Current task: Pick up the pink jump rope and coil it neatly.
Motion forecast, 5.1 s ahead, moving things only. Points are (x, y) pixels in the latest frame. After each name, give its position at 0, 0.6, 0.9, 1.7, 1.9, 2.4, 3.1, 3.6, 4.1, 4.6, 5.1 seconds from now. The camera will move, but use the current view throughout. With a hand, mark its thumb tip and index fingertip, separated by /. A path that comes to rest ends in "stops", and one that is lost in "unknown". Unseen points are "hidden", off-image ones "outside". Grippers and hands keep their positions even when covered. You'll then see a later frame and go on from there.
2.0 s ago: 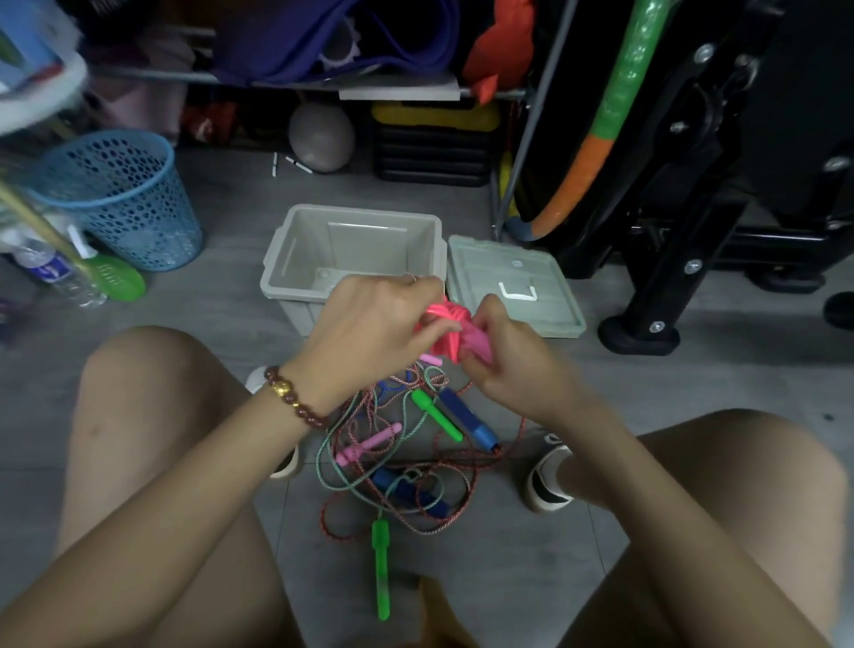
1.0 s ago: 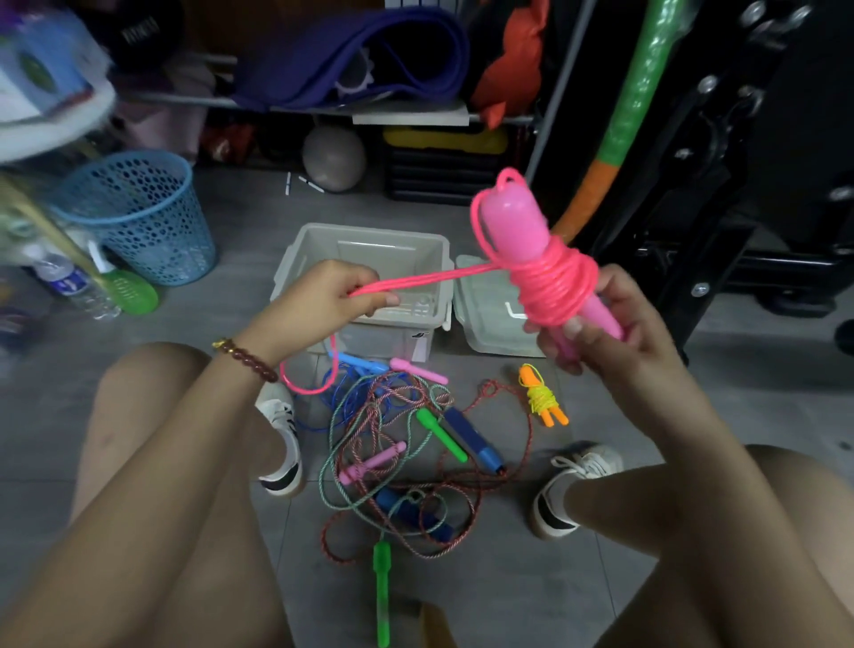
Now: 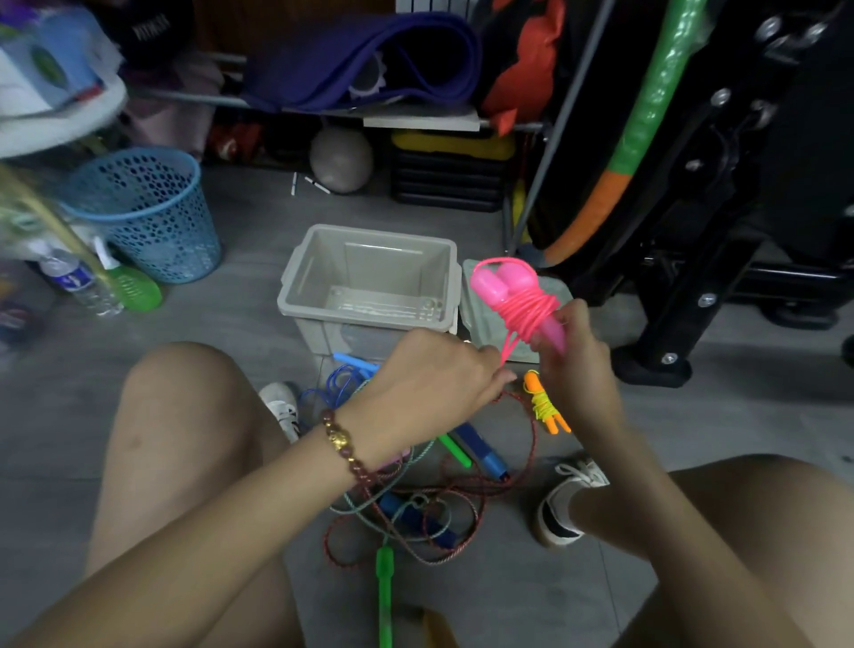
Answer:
bright pink jump rope: (523, 309) (437, 413) (457, 389) (499, 297) (501, 303) (484, 315) (493, 309) (494, 310) (456, 317) (484, 307) (481, 308)
left hand: (503, 361)/(459, 375) (467, 337)/(432, 327) (450, 310)/(430, 323) (470, 327)/(466, 330) (485, 364)/(486, 318) (465, 302)/(462, 305) (437, 304)/(431, 298) (467, 321)/(439, 360) (451, 291)/(416, 332) (469, 309)/(469, 309) (473, 306)/(486, 280)
right hand: (536, 336)/(549, 328) (469, 431)/(476, 409) (482, 411)/(493, 387) (512, 331)/(534, 314) (519, 335)/(533, 322) (495, 346)/(515, 328) (515, 341)/(529, 320) (523, 347)/(532, 308) (491, 377)/(486, 339) (513, 371)/(511, 336) (506, 378)/(511, 336)

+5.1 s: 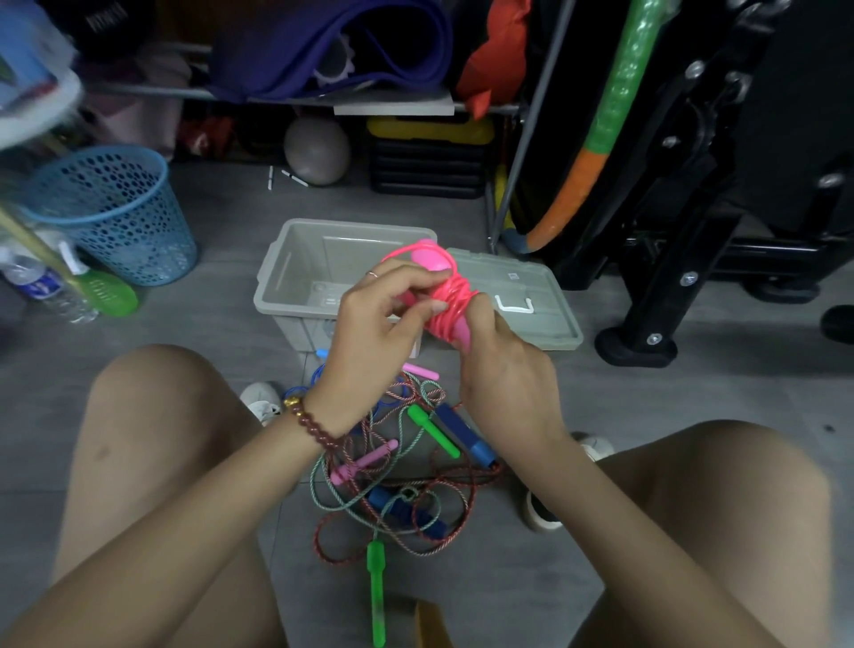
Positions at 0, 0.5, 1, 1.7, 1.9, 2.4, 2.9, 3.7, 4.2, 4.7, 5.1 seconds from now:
bright pink jump rope: (447, 299) (448, 296) (464, 283) (459, 272) (459, 271) (452, 279) (449, 282) (460, 310) (441, 350) (552, 386) (560, 384)
left hand: (438, 298)/(448, 270) (452, 278)/(448, 277) (461, 286)/(462, 267) (439, 267)/(441, 264) (435, 262)/(441, 257) (430, 270)/(430, 274) (428, 284)/(434, 280) (457, 302)/(462, 306) (452, 322)/(458, 302) (490, 320)/(517, 318) (479, 347)/(503, 344)
right hand: (479, 369)/(479, 327) (470, 359)/(471, 327) (488, 352)/(489, 317) (446, 331)/(469, 261) (445, 331)/(475, 251) (451, 339)/(471, 257) (458, 342)/(470, 258) (472, 329)/(475, 272) (448, 367)/(467, 332) (575, 400)/(576, 404) (575, 390)/(570, 386)

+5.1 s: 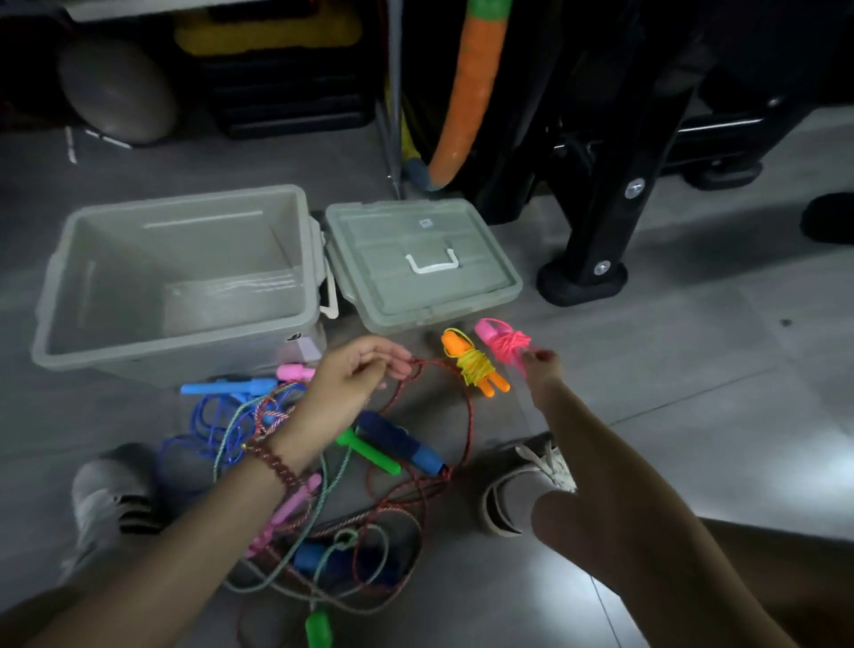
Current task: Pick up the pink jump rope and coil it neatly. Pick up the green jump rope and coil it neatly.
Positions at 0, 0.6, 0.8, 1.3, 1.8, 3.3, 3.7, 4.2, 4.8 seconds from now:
bright pink jump rope: (506, 343) (502, 381) stops
green jump rope: (314, 534) (314, 534) (318, 536) (303, 514) (212, 422) (304, 409) (253, 419) (246, 433) (255, 420)
left hand: (375, 365)/(404, 359) (287, 417)/(308, 405) (237, 440)/(255, 428) (204, 482)/(215, 451) (242, 458)/(274, 465) (209, 436)/(210, 464) (118, 426)/(130, 470) (151, 484)/(176, 518) (135, 479)/(135, 518)
right hand: (521, 360)/(514, 360) (421, 422)/(416, 413) (364, 481)/(354, 461) (355, 436)/(360, 412) (105, 393)/(92, 368) (131, 315)/(186, 371) (183, 444)/(287, 441) (114, 451)/(63, 464) (148, 549)/(184, 408)

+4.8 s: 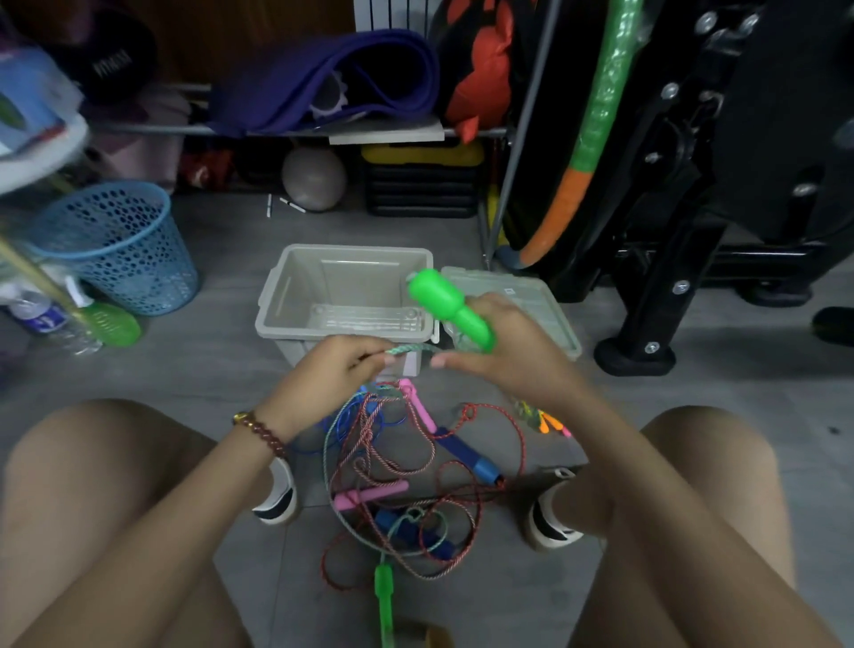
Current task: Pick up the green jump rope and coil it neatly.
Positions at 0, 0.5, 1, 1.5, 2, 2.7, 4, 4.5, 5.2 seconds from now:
green jump rope: (451, 341) (485, 329) (525, 314) (452, 332) (503, 318) (533, 310) (511, 329) (440, 349) (528, 305)
left hand: (396, 354)/(401, 366) (409, 372)/(406, 385) (381, 332)/(377, 330) (435, 312)/(422, 318) (394, 326)/(414, 301) (383, 339)/(367, 364) (376, 390)/(375, 410) (415, 331)/(418, 343) (364, 351)/(367, 365)
right hand: (428, 362)/(440, 318) (470, 278)/(443, 297) (498, 290)/(528, 287) (425, 332)/(434, 303) (483, 288)/(454, 272) (511, 281)/(528, 270) (504, 269)/(516, 287) (420, 336)/(452, 352) (512, 263)/(526, 285)

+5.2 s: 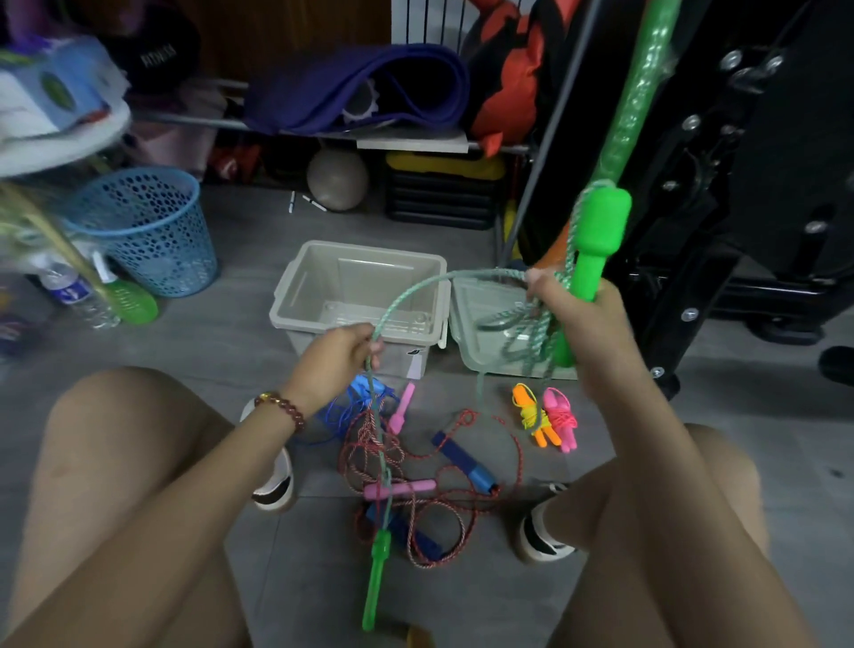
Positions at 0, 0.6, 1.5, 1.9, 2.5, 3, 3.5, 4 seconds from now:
green jump rope: (536, 314) (481, 345) (475, 335) (480, 342) (496, 324) (479, 339) (483, 315) (461, 317)
left hand: (374, 346)/(376, 360) (437, 319)/(432, 314) (420, 325)/(432, 312) (438, 360)/(436, 369) (398, 328)/(399, 320) (432, 333)/(442, 326) (445, 309)/(451, 301) (442, 303)/(451, 309)
right hand: (525, 271)/(536, 293) (457, 309)/(470, 331) (443, 335)/(457, 284) (469, 295)/(471, 320) (529, 311)/(545, 296) (461, 326)/(457, 320) (475, 301)/(481, 309) (460, 305)/(465, 308)

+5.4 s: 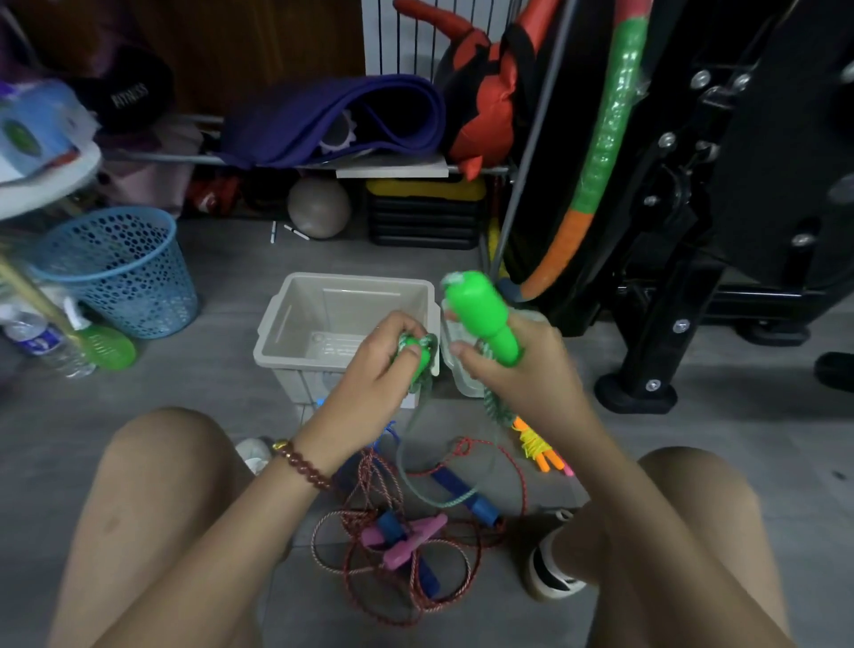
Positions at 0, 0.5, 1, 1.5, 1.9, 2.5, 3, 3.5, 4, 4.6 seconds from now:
green jump rope: (467, 361) (490, 355) (513, 348) (508, 353) (500, 352) (495, 348) (470, 359) (448, 366) (453, 358) (434, 358)
left hand: (416, 343)/(434, 340) (388, 358)/(418, 348) (420, 354)/(437, 351) (416, 370)/(437, 333) (389, 368)/(421, 333) (388, 366)/(398, 308) (452, 381)/(457, 349) (398, 332)/(387, 266) (460, 370)/(425, 290) (406, 317)/(386, 252)
right hand: (451, 343)/(460, 336) (480, 322)/(482, 330) (529, 303)/(528, 310) (536, 306)/(533, 309) (513, 321)/(509, 310) (506, 308)/(497, 319) (454, 343)/(458, 355) (492, 336)/(524, 315) (454, 353)/(448, 308) (446, 373)/(443, 306)

